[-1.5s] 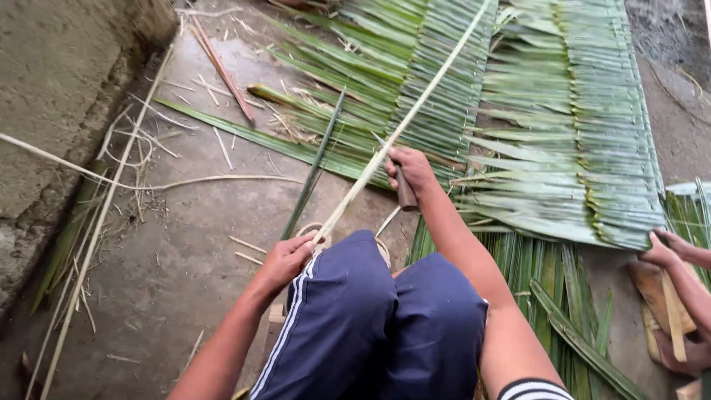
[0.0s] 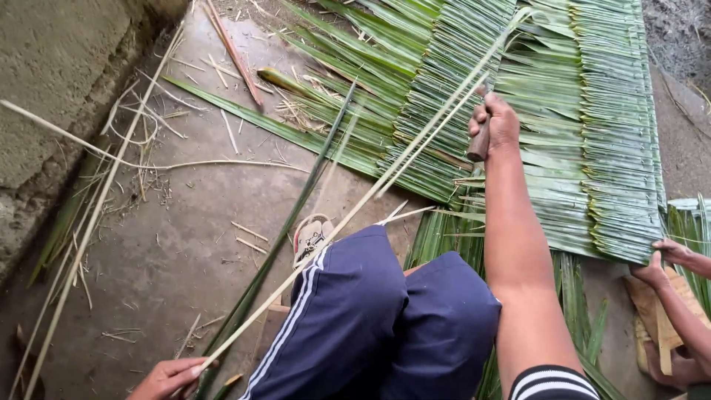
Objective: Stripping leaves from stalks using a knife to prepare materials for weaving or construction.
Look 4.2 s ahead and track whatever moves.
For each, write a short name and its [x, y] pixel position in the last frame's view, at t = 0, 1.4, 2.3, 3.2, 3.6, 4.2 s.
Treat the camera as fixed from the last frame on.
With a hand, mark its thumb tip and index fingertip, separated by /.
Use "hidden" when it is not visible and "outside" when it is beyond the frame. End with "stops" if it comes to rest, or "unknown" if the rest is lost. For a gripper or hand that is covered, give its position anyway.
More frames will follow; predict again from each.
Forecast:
wooden-handled knife: [483, 124] [394, 178] [389, 181] [379, 216] [399, 198] [426, 154]
long green stalk with pale inner side: [350, 217] hidden [316, 231] [357, 196] [356, 201] [344, 214]
right hand: [487, 97]/[479, 95] [386, 155]/[373, 148] [373, 157]/[368, 151] [364, 198]/[355, 189] [386, 170]/[379, 169] [416, 126]/[409, 124]

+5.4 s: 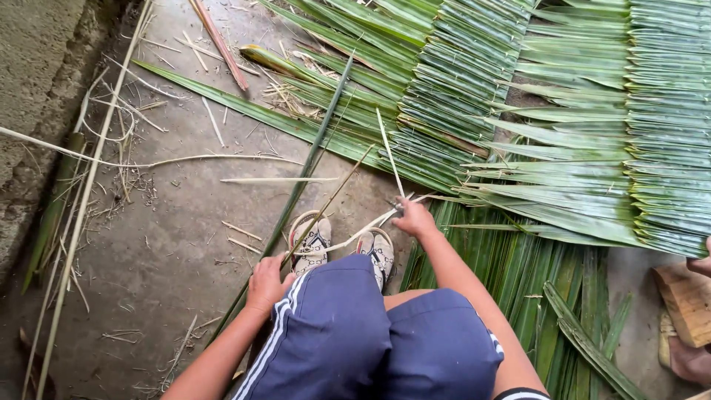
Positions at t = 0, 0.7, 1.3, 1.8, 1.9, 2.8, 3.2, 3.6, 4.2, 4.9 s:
wooden-handled knife: [400, 209] [405, 215] [401, 226] [380, 230] [377, 229] [378, 230] [380, 242] [385, 251] [387, 260] [409, 211]
long green stalk with pale inner side: [306, 233] [292, 203] [292, 203] [292, 203] [292, 203] [292, 203] [292, 203] [292, 203] [280, 209] [311, 225]
long pale stalk shavings: [364, 230] [364, 230] [368, 224] [364, 198] [360, 201] [194, 174] [118, 176] stops
short pale stalk sliver: [278, 180] [278, 180] [278, 180] [278, 180] [278, 180] [278, 180] [278, 180] [269, 182] [132, 124] [132, 124]
left hand: [293, 276]/[283, 255] [334, 254]/[339, 228] [328, 233]/[333, 229] [363, 204]/[368, 200] [363, 207]/[365, 199] [205, 176]/[186, 181] [234, 171]/[219, 133] [251, 183]/[252, 186] [294, 198]/[292, 193] [314, 235]/[309, 223]
right hand: [390, 221]/[394, 199] [398, 223]/[403, 203] [399, 231]/[405, 233] [364, 216]/[370, 224] [361, 215]/[363, 225] [364, 232]/[362, 221] [366, 242]/[366, 236] [371, 254]/[371, 248] [389, 246]/[379, 253] [403, 217]/[402, 218]

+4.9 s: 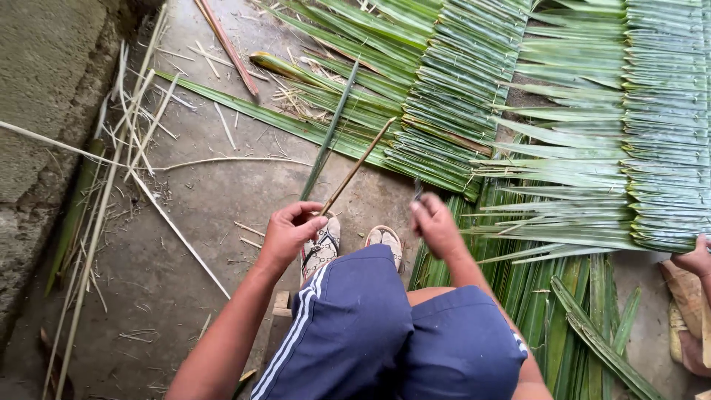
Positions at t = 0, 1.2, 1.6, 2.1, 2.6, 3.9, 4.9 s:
wooden-handled knife: [418, 200] [446, 202] [476, 226] [487, 215] [487, 208] [475, 210] [481, 241]
long green stalk with pale inner side: [330, 203] outside outside outside outside outside outside
left hand: [328, 222]/[322, 211] [309, 340]/[310, 346] [333, 348]/[334, 351] [338, 343]/[337, 344] [339, 338]/[339, 341] [338, 335]/[335, 341] [334, 333]/[328, 343]
right hand: [412, 206]/[411, 207] [412, 235]/[421, 220] [446, 251]/[456, 233] [452, 249]/[464, 221] [450, 245]/[459, 224] [440, 247]/[457, 227] [445, 241]/[470, 252]

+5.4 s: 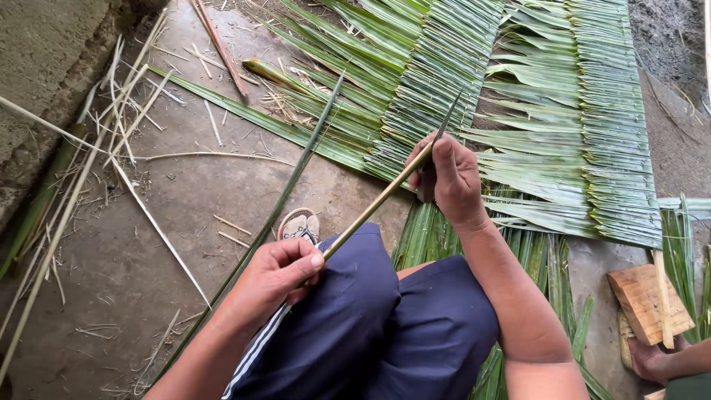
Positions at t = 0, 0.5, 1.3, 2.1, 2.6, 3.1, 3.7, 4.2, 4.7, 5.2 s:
wooden-handled knife: [434, 144] [451, 144] [444, 152] [445, 126] [443, 120] [432, 133] [404, 153] [452, 142] [439, 143] [428, 156]
long green stalk with pale inner side: [344, 237] [353, 228] [390, 193] [376, 181] [383, 170] [394, 164] [386, 168] [406, 173] [403, 171] [398, 174]
left hand: [322, 260]/[315, 271] [333, 243]/[330, 253] [378, 200]/[376, 204] [331, 222]/[335, 233] [339, 214]/[343, 224] [353, 204]/[356, 215] [367, 190]/[370, 199] [358, 211]/[359, 227] [373, 197]/[372, 216] [380, 188]/[383, 204]
right hand: [443, 143]/[419, 159] [450, 146]/[427, 163] [399, 175]/[420, 169] [464, 108]/[436, 133] [439, 116]/[422, 139] [421, 131]/[420, 149] [385, 163]/[404, 172] [470, 129]/[434, 148] [428, 144]/[418, 164] [447, 133]/[415, 168]

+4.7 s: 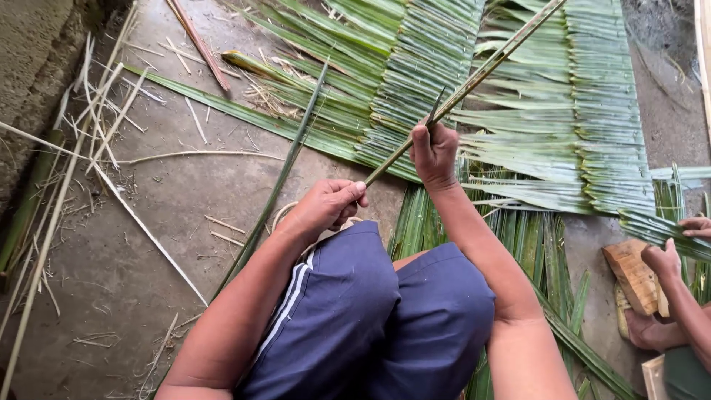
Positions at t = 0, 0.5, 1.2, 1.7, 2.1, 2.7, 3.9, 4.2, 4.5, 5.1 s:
wooden-handled knife: [429, 124] [418, 139] [449, 118] [451, 111] [443, 104] [430, 120] [449, 130] [445, 127] [427, 124] [444, 133]
left hand: [365, 185]/[365, 204] [371, 174]/[376, 191] [329, 213]/[332, 230] [338, 208]/[338, 230] [352, 195]/[353, 216] [373, 176]/[376, 194] [351, 203]/[352, 218] [361, 190]/[364, 206] [369, 178]/[371, 192] [353, 200]/[355, 212]
right hand: [418, 126]/[409, 147] [436, 113]/[406, 151] [479, 88]/[444, 115] [464, 91]/[436, 119] [430, 107]/[424, 126] [411, 121]/[414, 134] [470, 116]/[440, 132] [453, 120]/[425, 141] [412, 130]/[411, 148] [467, 106]/[446, 127]

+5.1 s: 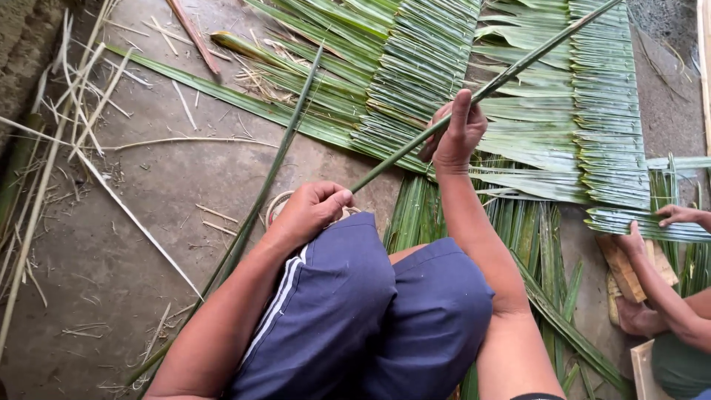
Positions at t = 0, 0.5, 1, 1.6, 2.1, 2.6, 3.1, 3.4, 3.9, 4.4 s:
wooden-handled knife: [447, 124] [421, 123] [406, 134] [455, 107] [438, 106] [439, 118] [417, 126] [399, 135] [441, 117] [455, 105]
long green stalk with pale inner side: [394, 158] [379, 157] [381, 154] [395, 147] [388, 153] [392, 155] [391, 151] [382, 151] [397, 150] [375, 165]
left hand: [351, 194]/[352, 206] [347, 189]/[350, 196] [368, 163]/[372, 173] [348, 188]/[348, 212] [344, 186]/[343, 212] [355, 182]/[352, 207] [371, 164]/[370, 192] [374, 155]/[373, 180] [360, 186]/[357, 203] [302, 227]/[306, 238]
right hand: [471, 95]/[449, 117] [388, 130]/[406, 128] [374, 145]/[396, 148] [452, 91]/[435, 115] [429, 106]/[426, 127] [434, 107]/[421, 137] [408, 124]/[405, 152] [382, 141]/[393, 155] [447, 99]/[428, 127] [434, 106]/[443, 117]

